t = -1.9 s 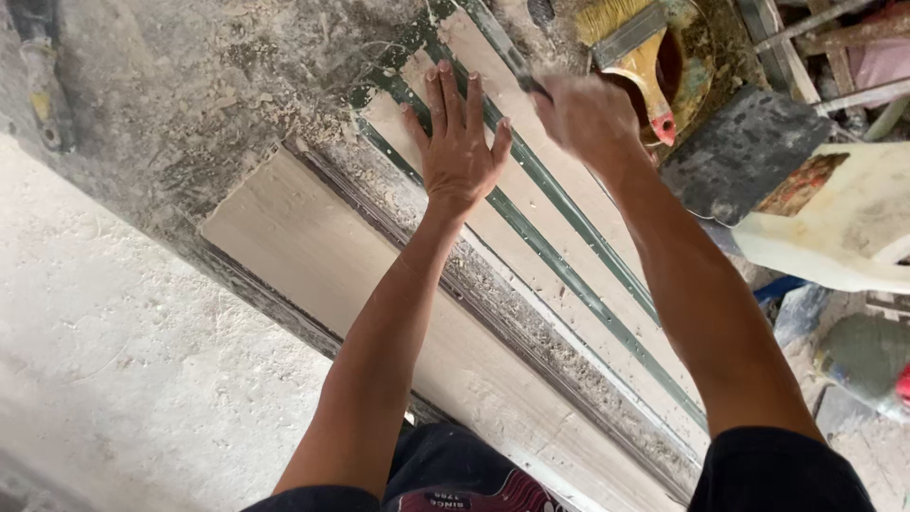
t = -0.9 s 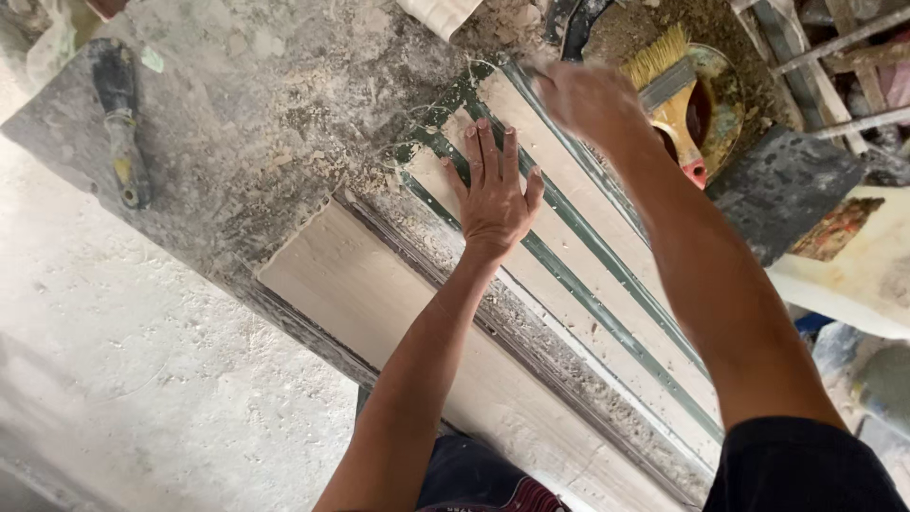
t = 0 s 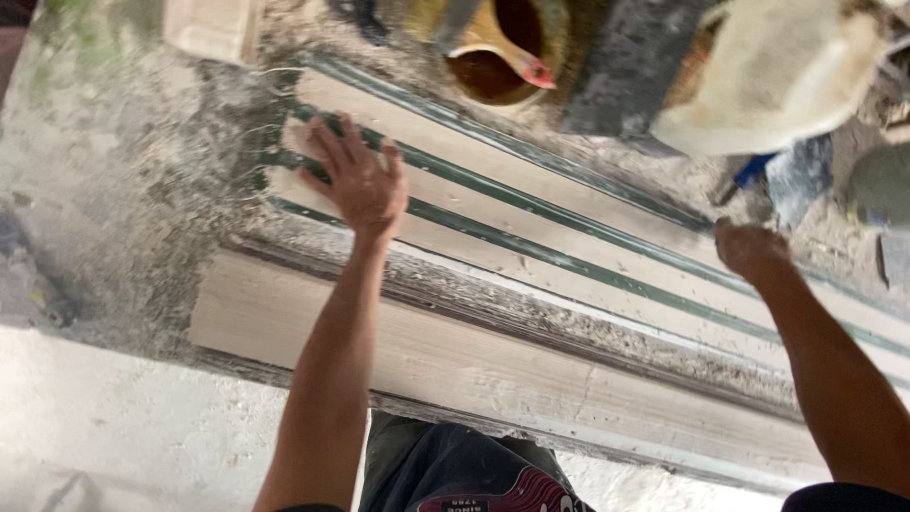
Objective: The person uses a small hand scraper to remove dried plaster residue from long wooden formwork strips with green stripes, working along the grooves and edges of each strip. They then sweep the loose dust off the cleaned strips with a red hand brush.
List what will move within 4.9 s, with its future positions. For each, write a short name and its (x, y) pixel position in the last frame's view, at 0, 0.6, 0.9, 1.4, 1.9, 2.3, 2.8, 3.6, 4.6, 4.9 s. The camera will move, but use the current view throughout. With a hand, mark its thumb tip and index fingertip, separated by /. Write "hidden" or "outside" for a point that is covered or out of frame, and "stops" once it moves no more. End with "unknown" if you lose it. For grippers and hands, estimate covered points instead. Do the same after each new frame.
small scraper with red-orange handle: (715, 229) (804, 280) (716, 211) (703, 226) (674, 400) (631, 389) (744, 358) (698, 235) (706, 202) (787, 247)
left hand: (384, 143)/(342, 122) (543, 218)/(512, 189) (535, 216)/(510, 187) (534, 214)/(509, 187) (414, 320)/(387, 299) (369, 468)/(375, 483) (573, 396)/(535, 380) (627, 379)/(557, 362) (615, 381)/(542, 371) (614, 380)/(539, 369)
right hand: (703, 222)/(710, 227) (780, 274)/(794, 270) (705, 209)/(698, 195) (695, 227)/(700, 214) (662, 406)/(664, 377) (631, 406)/(636, 372) (746, 368)/(748, 344) (712, 247)/(701, 227) (721, 214)/(713, 199) (795, 258)/(786, 240)

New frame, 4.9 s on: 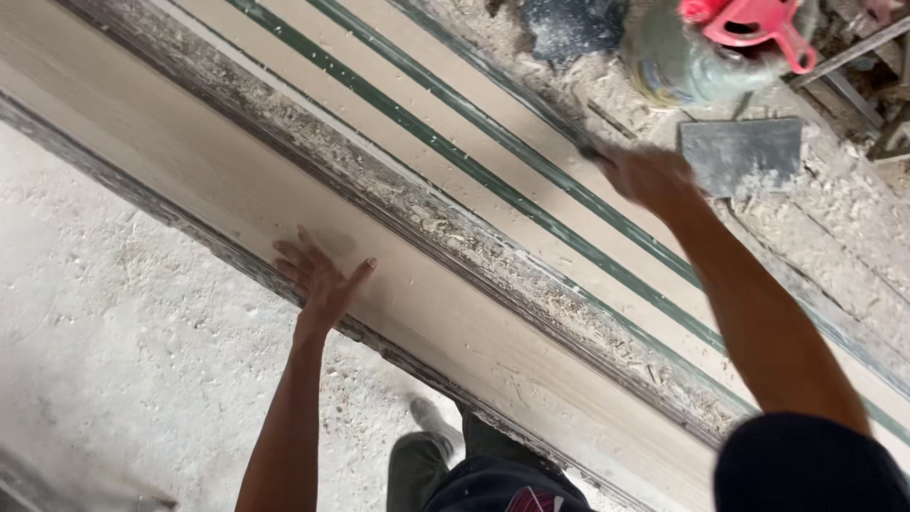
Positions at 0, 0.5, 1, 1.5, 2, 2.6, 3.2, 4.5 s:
small scraper with red-orange handle: (597, 155) (691, 322) (723, 368) (581, 262) (505, 209) (475, 167) (413, 132) (404, 136)
left hand: (373, 263)/(295, 230) (464, 308)/(400, 282) (559, 369)/(492, 321) (560, 364)/(495, 315) (512, 320)/(446, 298) (412, 245)/(329, 210) (418, 246)/(336, 208) (332, 190)/(250, 157)
right hand: (599, 165)/(601, 151) (688, 336)/(697, 307) (722, 382)/(714, 352) (582, 277)/(581, 252) (514, 228)/(513, 207) (484, 187)/(482, 161) (422, 145)/(430, 131) (402, 147)/(408, 128)

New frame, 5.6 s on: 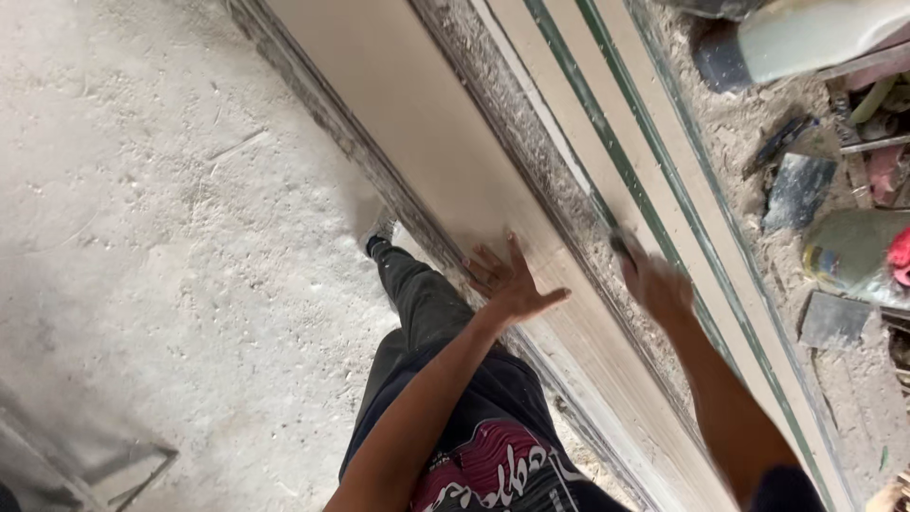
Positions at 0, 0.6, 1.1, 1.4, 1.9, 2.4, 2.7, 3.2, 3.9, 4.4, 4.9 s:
small scraper with red-orange handle: (624, 247) (573, 171) (511, 73) (586, 190) (487, 19) outside (506, 68) outside outside outside (432, 61)
left hand: (569, 293)/(508, 234) (505, 201)/(482, 171) (414, 75)/outside (420, 92)/(331, 16) (419, 97)/(330, 20) (427, 99)/(341, 24) (428, 113)/(354, 41) (433, 127)/(357, 57) outside outside outside
right hand: (609, 246)/(612, 210) (568, 181)/(573, 151) (512, 91)/(518, 70) (575, 192)/(580, 159) (487, 35)/(490, 8) (467, 8)/outside (494, 73)/(501, 38) (447, 8)/outside outside (390, 11)/outside (431, 66)/(434, 26)

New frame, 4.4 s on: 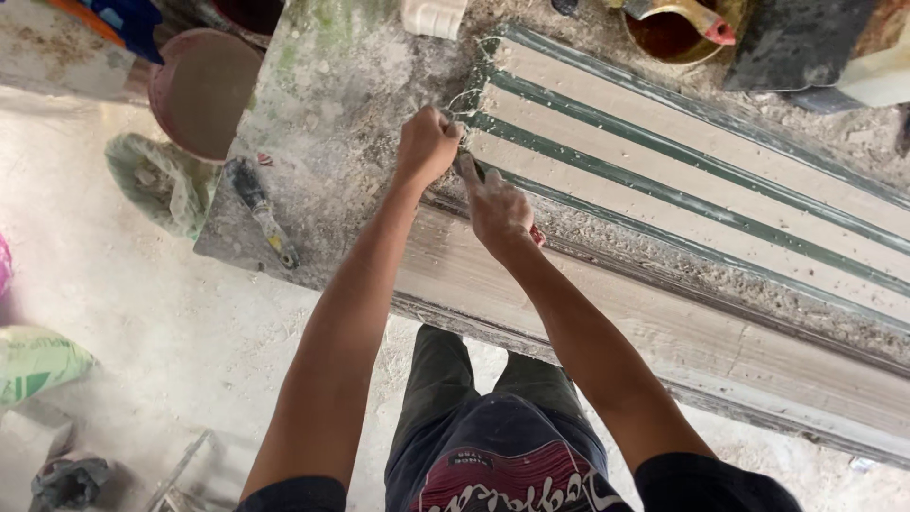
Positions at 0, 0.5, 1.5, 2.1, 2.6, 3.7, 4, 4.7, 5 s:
small scraper with red-orange handle: (481, 176) (542, 224) (619, 98) (650, 107) (536, 55) (574, 56) (743, 315) (739, 279) (875, 119)
left hand: (457, 124)/(446, 131) (446, 160)/(437, 173) (562, 183)/(508, 108) (566, 190)/(514, 117) (571, 188)/(518, 116) (575, 183)/(524, 113) (548, 193)/(528, 138) (518, 314)/(495, 251) (507, 323)/(476, 252)
right hand: (492, 211)/(478, 163) (543, 227)/(528, 196) (624, 110)/(621, 92) (647, 115)/(638, 92) (541, 64)/(537, 47) (565, 64)/(559, 43) (723, 320)/(737, 298) (730, 287)/(734, 275) (847, 129)/(871, 104)

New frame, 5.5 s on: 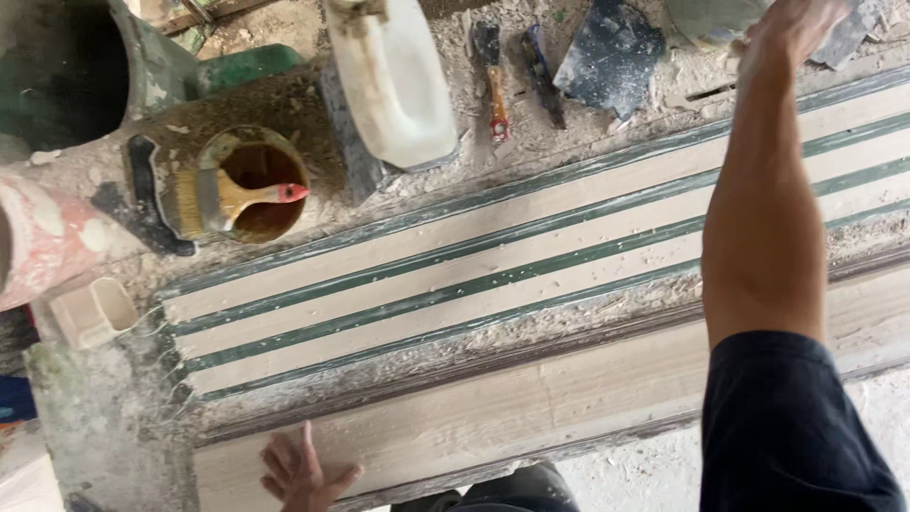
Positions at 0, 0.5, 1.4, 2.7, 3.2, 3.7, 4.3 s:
red hand brush: hidden hidden (314, 263) (175, 346) (205, 312) (175, 291) (233, 394)
plaster-coated square plastic scoop: (94, 313) (94, 313) (94, 313) (97, 341) outside outside hidden
left hand: (362, 465)/(304, 420) (355, 469)/(294, 421) (202, 365)/(167, 351) (93, 354)/(106, 321) outside/(14, 362) (12, 294)/outside (204, 432)/(204, 393)
right hand: (790, 9)/(818, 9) (792, 72)/(817, 51) (306, 305)/(314, 276) (184, 358)/(172, 353) (212, 346)/(216, 326) (198, 308)/(175, 287) (245, 434)/(238, 402)

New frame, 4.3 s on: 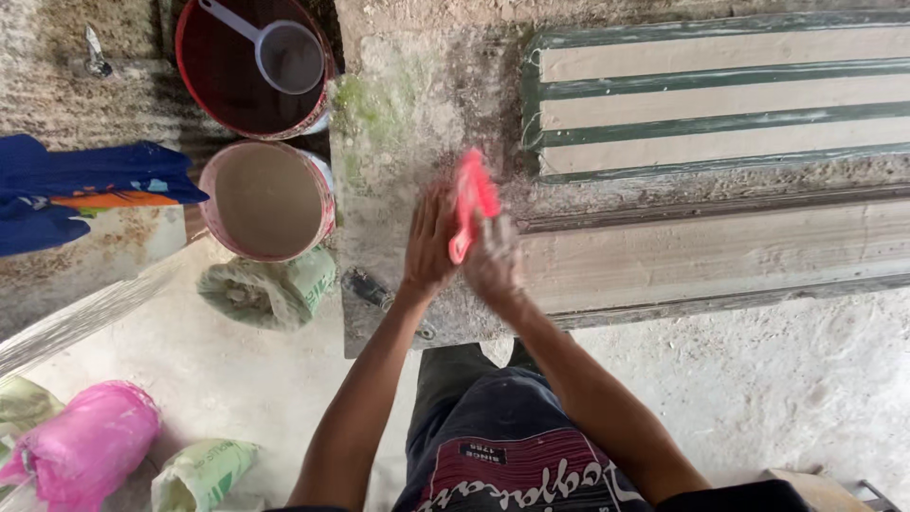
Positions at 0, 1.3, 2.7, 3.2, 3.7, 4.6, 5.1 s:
red hand brush: (472, 203) (446, 242) (474, 267) (473, 284) (507, 257) (496, 241) (333, 343)
left hand: (464, 231)/(446, 195) (390, 206)/(381, 174) (426, 277)/(421, 244) (436, 289)/(437, 255) (409, 279)/(399, 245) (324, 282)/(324, 267) (283, 311)/(309, 300)
right hand: (476, 247)/(481, 211) (472, 250)/(455, 226) (463, 293)/(480, 272) (470, 307)/(491, 288) (474, 287)/(482, 270) (465, 275)/(474, 269) (340, 360)/(349, 349)

